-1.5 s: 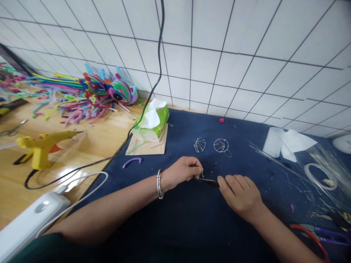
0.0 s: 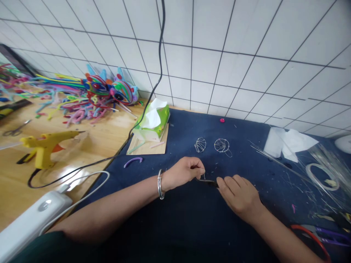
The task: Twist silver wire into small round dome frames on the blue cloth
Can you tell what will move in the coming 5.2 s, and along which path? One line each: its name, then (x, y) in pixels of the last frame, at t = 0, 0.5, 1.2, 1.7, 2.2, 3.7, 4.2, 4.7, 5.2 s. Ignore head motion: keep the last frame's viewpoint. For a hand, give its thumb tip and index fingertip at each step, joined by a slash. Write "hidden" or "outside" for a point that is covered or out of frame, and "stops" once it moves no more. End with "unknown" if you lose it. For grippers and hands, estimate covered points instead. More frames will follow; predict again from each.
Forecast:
yellow-handled pliers: (214, 183) (214, 187) (217, 181) (218, 178) (218, 178) (217, 183) (215, 187) (214, 190) (214, 191)
silver wire dome frame: hidden hidden (197, 173) (197, 173) (199, 173) (197, 177) (197, 179) (197, 180) (197, 182)
small bent silver wire piece: (203, 176) (202, 181) (187, 162) hidden hidden (184, 157) stops
left hand: (204, 171)/(203, 175) (204, 175)/(206, 182) (188, 157)/(190, 161) (189, 158)/(191, 160) (199, 169)/(198, 168) (199, 175)/(201, 179) (198, 179)/(200, 184) (197, 183)/(199, 188) (200, 181)/(202, 182)

